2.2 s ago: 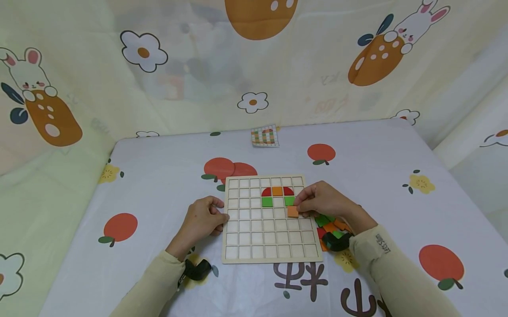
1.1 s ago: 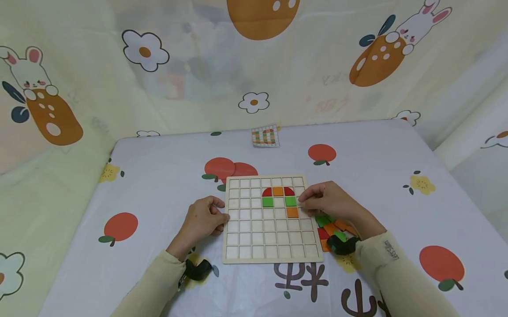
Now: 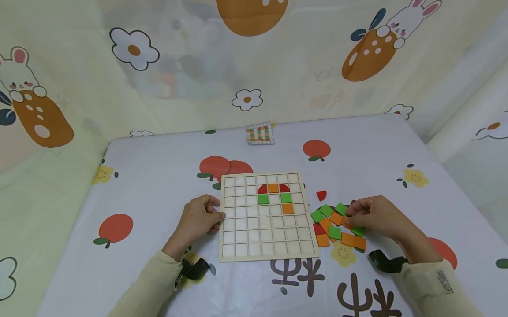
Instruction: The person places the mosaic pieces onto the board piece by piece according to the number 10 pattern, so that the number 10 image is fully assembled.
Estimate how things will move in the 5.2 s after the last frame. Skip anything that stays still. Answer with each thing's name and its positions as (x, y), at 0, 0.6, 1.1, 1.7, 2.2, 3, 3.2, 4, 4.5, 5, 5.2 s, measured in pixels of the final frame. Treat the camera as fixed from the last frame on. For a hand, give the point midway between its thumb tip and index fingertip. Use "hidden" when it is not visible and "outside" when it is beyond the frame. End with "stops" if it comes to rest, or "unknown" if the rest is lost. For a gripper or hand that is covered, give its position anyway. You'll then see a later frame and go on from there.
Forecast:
orange square tile: (347, 222) (346, 219) (307, 206) (273, 208) (266, 208) stops
green square tile: (326, 210) (326, 210) (326, 210) (326, 210) (326, 210) (326, 210) (326, 210) (326, 210) (324, 209) (319, 208) (316, 207)
right hand: (350, 218) (352, 215) (316, 201) (283, 202) (277, 202) (276, 203) (276, 203) (327, 196) (331, 209) (327, 207) (325, 204)

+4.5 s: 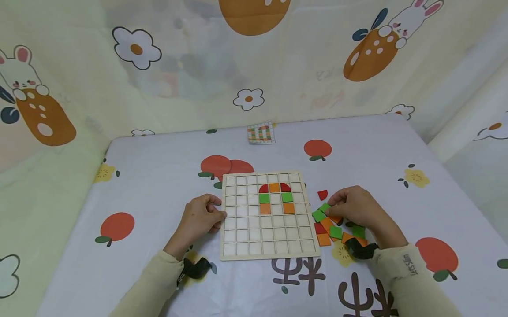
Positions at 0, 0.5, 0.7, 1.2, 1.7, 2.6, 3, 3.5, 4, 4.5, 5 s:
green square tile: (325, 209) (320, 208) (317, 206) (299, 215) (293, 217) stops
green square tile: (342, 208) (342, 208) (342, 208) (342, 208) (342, 208) (342, 208) (342, 208) (342, 208) (341, 210) (332, 208) (307, 208)
right hand: (332, 208) (328, 207) (326, 203) (308, 209) (302, 211) (300, 212) (312, 203) (346, 202) (347, 210) (339, 205) (317, 203)

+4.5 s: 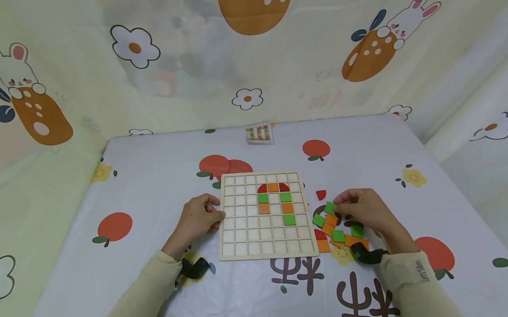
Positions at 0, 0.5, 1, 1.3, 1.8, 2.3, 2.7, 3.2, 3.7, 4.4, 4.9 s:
green square tile: (330, 208) (306, 208) (279, 214) (270, 217) (266, 219) stops
right hand: (337, 205) (315, 202) (290, 208) (281, 210) (277, 213) (276, 213) (276, 213) (280, 209) (319, 197) (334, 218) (335, 218)

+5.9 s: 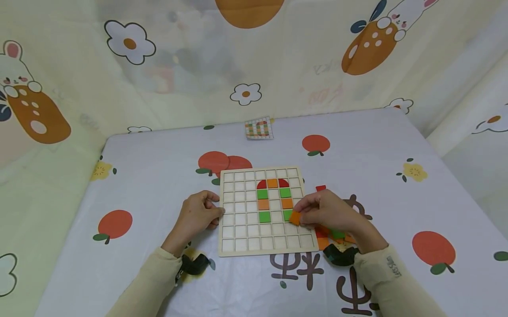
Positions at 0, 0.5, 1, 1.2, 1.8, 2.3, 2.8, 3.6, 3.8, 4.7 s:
orange square tile: (295, 217) (283, 224) (280, 226) stops
right hand: (303, 215) (292, 219) (289, 221) (287, 222) (287, 222) (286, 222) (286, 222) (287, 220) (306, 198) (325, 190)

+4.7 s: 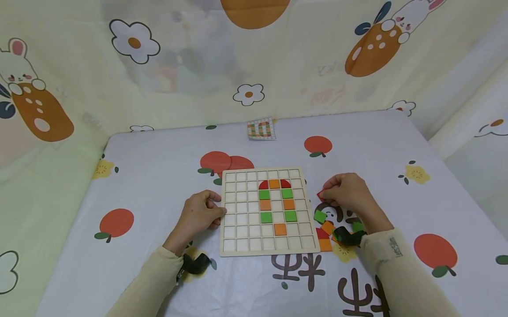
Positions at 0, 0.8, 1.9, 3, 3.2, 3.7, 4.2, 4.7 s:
red quarter-circle tile: (321, 195) (298, 223) (293, 228) stops
right hand: (327, 191) (306, 216) (302, 221) (324, 232) (326, 233) (327, 234) (326, 239) (324, 229)

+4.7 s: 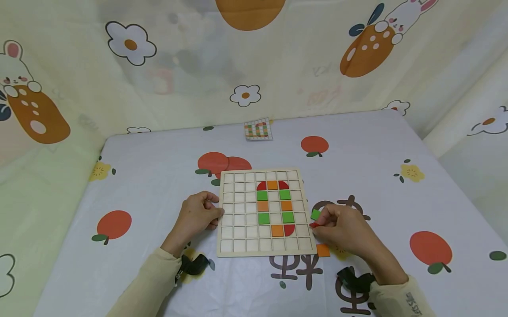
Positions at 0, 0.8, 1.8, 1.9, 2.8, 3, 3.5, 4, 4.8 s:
red quarter-circle tile: (314, 225) (310, 234) (303, 226) (299, 225) (267, 228) stops
right hand: (321, 228) (317, 232) (310, 223) (306, 220) (278, 222) (275, 223) (275, 225) (279, 220) (334, 210)

